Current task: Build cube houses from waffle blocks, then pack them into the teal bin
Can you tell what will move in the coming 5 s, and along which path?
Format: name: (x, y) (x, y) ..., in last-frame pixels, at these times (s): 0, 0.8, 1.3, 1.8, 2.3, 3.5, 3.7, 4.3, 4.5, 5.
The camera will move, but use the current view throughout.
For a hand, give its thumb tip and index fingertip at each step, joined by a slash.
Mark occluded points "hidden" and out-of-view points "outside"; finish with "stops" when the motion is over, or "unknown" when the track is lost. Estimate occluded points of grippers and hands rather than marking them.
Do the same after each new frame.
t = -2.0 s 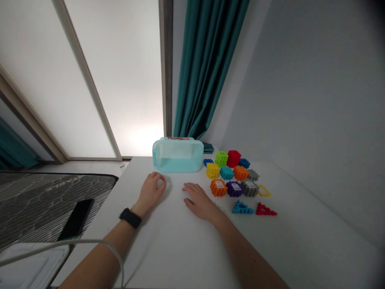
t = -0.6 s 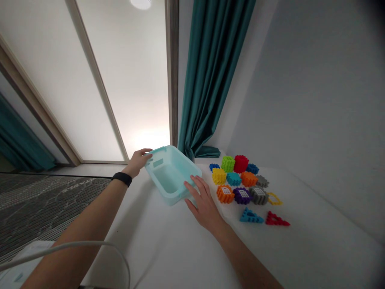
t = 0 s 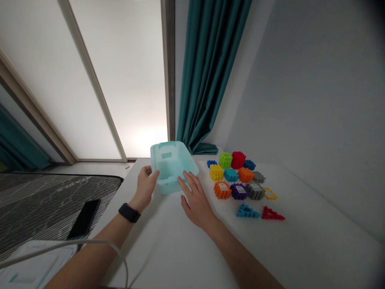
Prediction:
teal plastic bin: (173, 166) (173, 159) (173, 159) (173, 158) (178, 159) (181, 159) (183, 161) stops
yellow waffle block stack: (217, 170) (215, 171) (216, 172) (188, 162) (180, 176) (180, 176) (180, 176) (180, 176) (180, 176) hidden
lime green waffle block stack: (225, 158) (225, 158) (225, 158) (225, 158) (226, 158) (189, 166) (178, 175) stops
red waffle block stack: (238, 157) (238, 157) (238, 157) (238, 157) (238, 157) (238, 157) (238, 157) (238, 157) (236, 158) (242, 147)
left hand: (159, 172)/(156, 169) (158, 174)/(155, 178) (158, 173)/(156, 178) (162, 174)/(159, 178) (165, 175)/(162, 178) (169, 178)/(166, 183) (170, 179)/(166, 185) (171, 179)/(167, 182) stops
right hand: (185, 197)/(177, 178) (214, 170)/(210, 167) (221, 176)/(216, 172) (186, 170)/(186, 163) (229, 159)/(224, 155) (190, 174)/(180, 155) (187, 172)/(179, 161) (235, 154)/(238, 149) (231, 158)/(234, 153) (237, 148)/(235, 146)

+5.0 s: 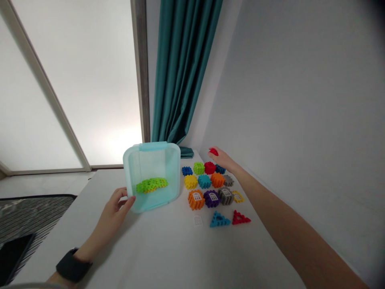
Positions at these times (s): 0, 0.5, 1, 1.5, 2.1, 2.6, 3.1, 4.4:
red waffle block stack: (214, 153) (151, 181) (146, 193) stops
orange window block stack: (196, 198) (196, 198) (197, 199) (192, 185) (162, 186) stops
purple window block stack: (211, 197) (211, 197) (211, 197) (211, 197) (211, 197) (210, 197) (157, 173) (145, 183)
right hand: (210, 154)/(207, 151) (152, 180)/(146, 163) (199, 209)/(196, 200) (192, 196)/(192, 189) (203, 183)/(201, 183) (213, 206)/(211, 199) (159, 183)/(157, 181) (230, 202)/(218, 189)

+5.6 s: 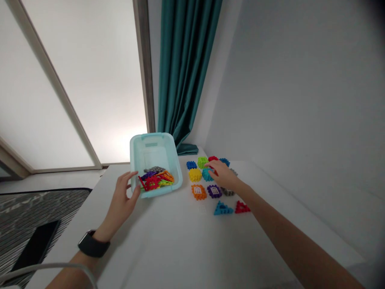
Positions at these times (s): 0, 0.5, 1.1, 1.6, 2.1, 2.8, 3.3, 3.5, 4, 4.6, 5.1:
yellow waffle block stack: (195, 174) (194, 175) (195, 174) (167, 162) (171, 174) stops
turquoise waffle block stack: (207, 173) (207, 173) (207, 173) (207, 173) (207, 173) (205, 167) (144, 172) stops
blue waffle block stack: (191, 165) (191, 165) (191, 165) (191, 165) (191, 165) (191, 165) (191, 165) (191, 165) (191, 166) (191, 155) (153, 166)
left hand: (139, 186)/(138, 174) (147, 200)/(144, 190) (141, 197)/(145, 192) (143, 203)/(149, 195) (148, 202)/(153, 197) stops
right hand: (209, 172)/(203, 168) (197, 181)/(192, 173) (198, 179)/(194, 172) (167, 172)/(166, 163) (210, 170)/(206, 167) (205, 174)/(205, 169) (155, 161)/(153, 158) (190, 154)/(185, 151) (194, 169)/(192, 166) (189, 161)/(190, 156) (159, 159)/(158, 156)

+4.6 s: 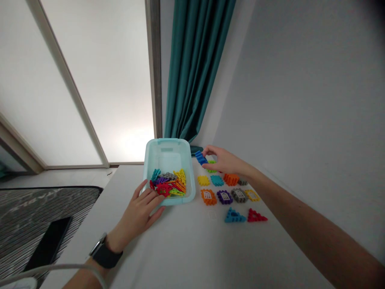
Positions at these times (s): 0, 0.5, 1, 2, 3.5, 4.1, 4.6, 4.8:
blue waffle block stack: (201, 158) (162, 168) (162, 168) hidden hidden hidden hidden hidden
orange window block stack: (208, 197) (208, 197) (208, 197) (208, 197) (208, 197) (207, 195) (175, 158) (164, 160)
right hand: (202, 165)/(202, 159) (171, 162)/(170, 159) (246, 223)/(239, 212) (175, 165)/(168, 155) (182, 162)/(176, 157) (210, 204)/(207, 198) (177, 166)/(179, 163) (180, 160)/(178, 159)

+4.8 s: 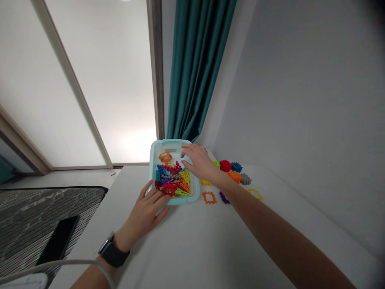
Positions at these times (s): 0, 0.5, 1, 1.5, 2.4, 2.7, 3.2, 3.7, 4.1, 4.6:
purple window block stack: (224, 197) (227, 196) (191, 174) (180, 162) (180, 162) hidden hidden hidden hidden hidden
yellow waffle block stack: (206, 182) (206, 182) (206, 182) (206, 182) (202, 162) (181, 164) stops
turquoise waffle block stack: (219, 180) (219, 180) (219, 180) (219, 180) (219, 180) (219, 180) (219, 180) (215, 175) (167, 172) (166, 164)
right hand: (183, 161)/(181, 159) (234, 204)/(227, 199) (193, 182)/(194, 178) (216, 171)/(210, 169) (203, 169)/(205, 164) (187, 157)/(186, 151) (226, 187)/(219, 183) (217, 182)/(217, 177) (169, 174)/(167, 169) (231, 175)/(226, 172)

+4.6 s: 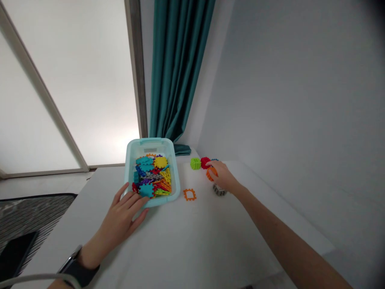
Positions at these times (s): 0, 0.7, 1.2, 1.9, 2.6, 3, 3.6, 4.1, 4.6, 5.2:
orange waffle block stack: (212, 173) (211, 171) (161, 156) (157, 155) stops
lime green waffle block stack: (196, 164) (196, 164) (196, 164) (195, 163) (193, 164) (195, 184) (191, 173) (146, 152) (153, 174) (153, 174)
small lime green waffle block stack: hidden hidden hidden hidden hidden hidden (194, 186) (194, 186) (194, 186) (194, 173)
right hand: (210, 171)/(205, 168) (209, 173)/(213, 171) (161, 166)/(161, 160) (201, 169)/(195, 161) (195, 171)/(190, 165) (200, 192)/(192, 182) (192, 184)/(183, 170) (146, 157)/(140, 146) (188, 165)/(183, 162) (195, 181)/(188, 172)

